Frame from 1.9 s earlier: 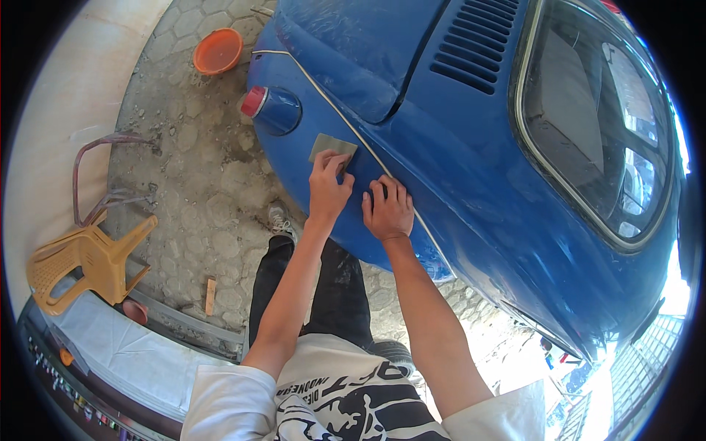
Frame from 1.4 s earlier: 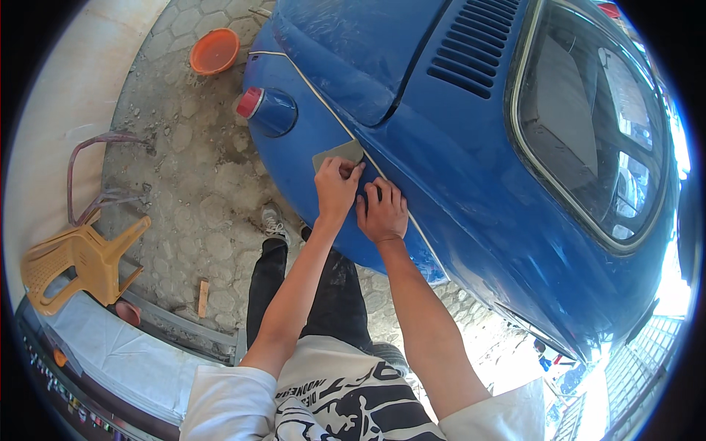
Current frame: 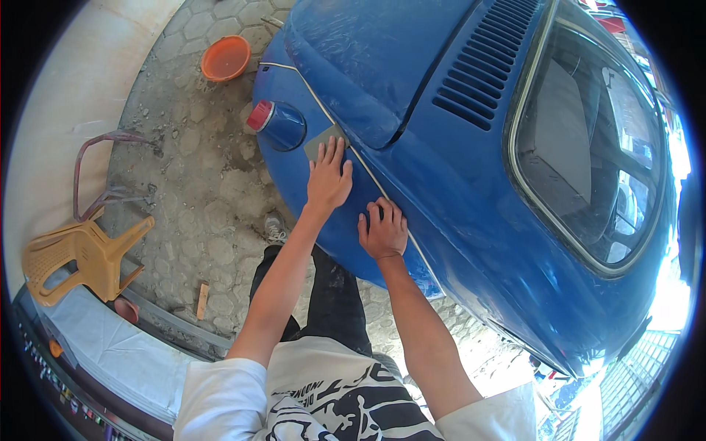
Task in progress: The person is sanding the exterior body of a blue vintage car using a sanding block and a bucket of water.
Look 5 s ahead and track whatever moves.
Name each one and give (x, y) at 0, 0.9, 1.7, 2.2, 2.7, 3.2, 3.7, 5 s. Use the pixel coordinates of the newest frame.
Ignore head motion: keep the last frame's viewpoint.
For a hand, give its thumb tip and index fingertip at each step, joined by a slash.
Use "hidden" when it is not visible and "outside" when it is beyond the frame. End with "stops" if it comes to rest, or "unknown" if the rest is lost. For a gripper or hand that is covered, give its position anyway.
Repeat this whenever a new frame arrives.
grey sandpaper sheet: (325, 147) (305, 133) (326, 158) (311, 143) (295, 135) (307, 165) (310, 188) (324, 203)
left hand: (345, 157)/(335, 135) (319, 134)/(309, 117) (339, 170)/(333, 149) (326, 164)/(322, 141) (314, 153)/(311, 133) (320, 180)/(314, 157) (320, 200)/(314, 177) (333, 228)/(336, 199)

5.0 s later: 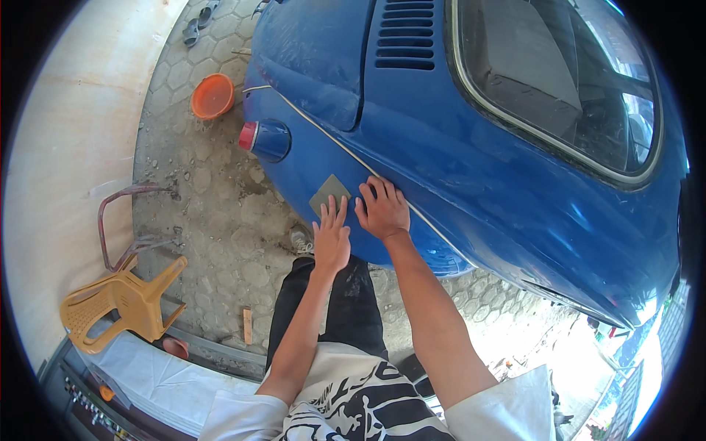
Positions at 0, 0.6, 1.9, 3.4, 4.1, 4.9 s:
grey sandpaper sheet: (330, 198) (301, 160) (301, 155) (230, 295) (258, 308) (172, 288)
left hand: (343, 221)/(340, 193) (321, 184)/(315, 159) (318, 179)/(314, 152) (230, 294)/(225, 291) (246, 309)/(251, 307) (175, 275)/(185, 273)
right hand: (360, 200)/(364, 188) (356, 199)/(359, 188) (357, 199)/(360, 188) (357, 190)/(359, 181) (353, 224)/(356, 224) (216, 199)/(227, 200)

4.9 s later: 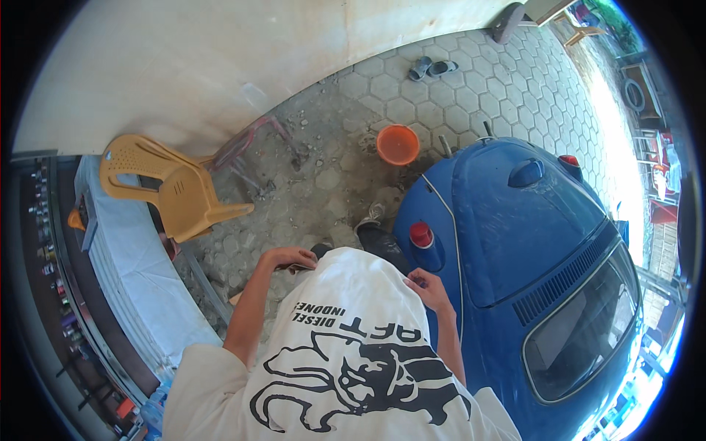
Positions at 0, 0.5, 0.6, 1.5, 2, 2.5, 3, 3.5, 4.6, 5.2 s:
grey sandpaper sheet: (296, 267) (318, 208) (322, 198) (354, 129) (395, 159) (388, 160) (413, 170) (390, 265) (435, 354) (437, 362)
left hand: (314, 266)/(316, 268) (336, 207)/(331, 202) (317, 197)/(311, 193) (373, 124)/(365, 124) (381, 144)/(377, 148) (368, 140)/(366, 145) (381, 121)/(376, 128) (441, 157)/(435, 162) (438, 325)/(444, 334) (435, 323)/(440, 332)
right hand: (408, 277)/(409, 280) (433, 244)/(433, 253) (418, 226)/(420, 235) (388, 148)/(382, 154) (389, 159)/(390, 164) (385, 158)/(383, 161) (414, 171)/(410, 171) (393, 278)/(390, 271) (442, 347)/(443, 358) (442, 357)/(444, 363)

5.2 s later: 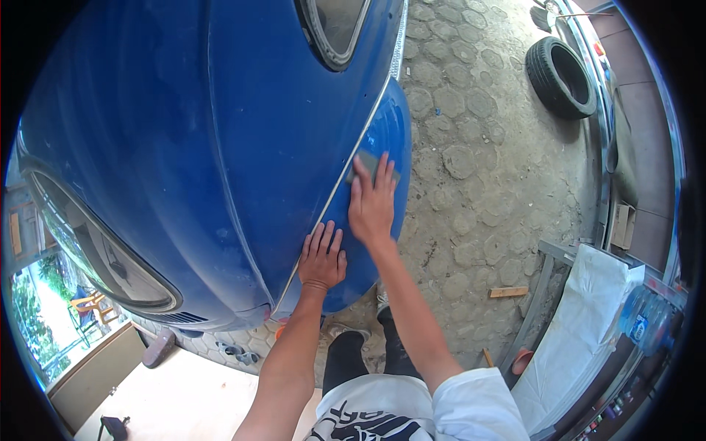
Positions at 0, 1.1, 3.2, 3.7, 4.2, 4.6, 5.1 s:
grey sandpaper sheet: (373, 172) (385, 141) (415, 129) (390, 156) (386, 160) (380, 139) (383, 124)
left hand: (341, 251)/(340, 229) (345, 249)/(344, 227) (354, 250)/(355, 227) (354, 252)/(354, 230) (339, 257)/(338, 238) (367, 187)/(367, 172) (379, 192)/(382, 168)
right hand: (358, 178)/(361, 156) (366, 152)/(379, 128) (399, 138)/(410, 123) (384, 163)/(392, 145) (378, 164)/(383, 146) (368, 144)/(372, 127) unknown

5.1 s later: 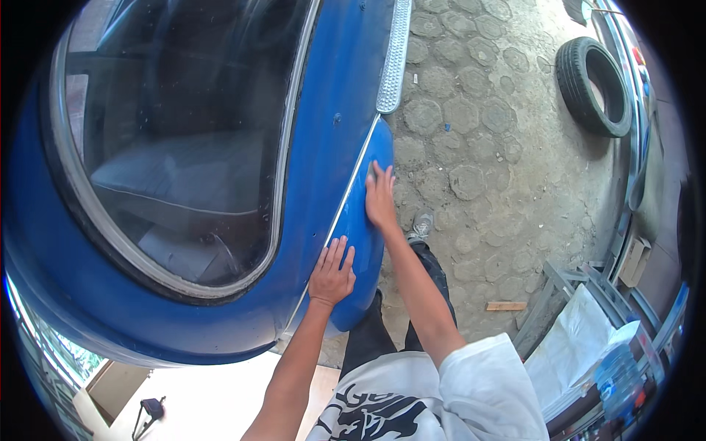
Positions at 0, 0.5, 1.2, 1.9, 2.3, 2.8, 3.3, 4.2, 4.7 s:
grey sandpaper sheet: (358, 188) (365, 165) hidden hidden hidden hidden (371, 177) (324, 284) (322, 298)
left hand: (349, 268)/(351, 247) (338, 279)/(340, 259) (333, 289)/(336, 270) (327, 296)/(329, 278) (323, 300)/(324, 281) (322, 305)/(323, 286) (335, 286)/(336, 268) (323, 322)/(314, 317) (336, 309)/(336, 305)

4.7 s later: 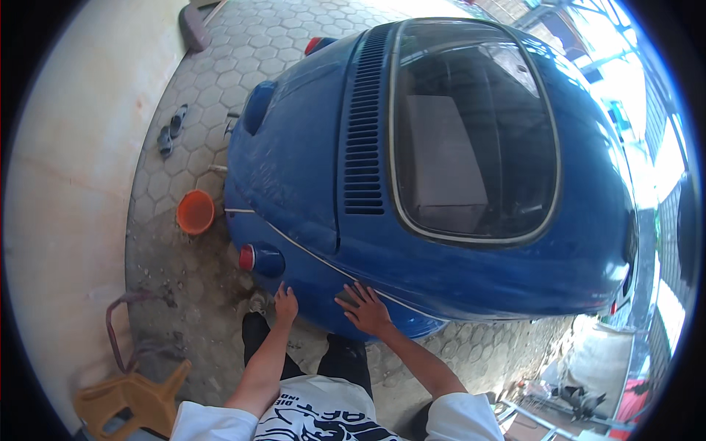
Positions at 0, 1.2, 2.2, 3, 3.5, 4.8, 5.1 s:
grey sandpaper sheet: (352, 298) (320, 258) (318, 260) (357, 293) (343, 286) (346, 290) (308, 255)
right hand: (346, 312)/(337, 296) (318, 272)/(306, 261) (320, 276)/(309, 264) (354, 308)/(343, 296) (341, 301)/(328, 287) (346, 311)/(334, 291) (307, 277)/(297, 259)

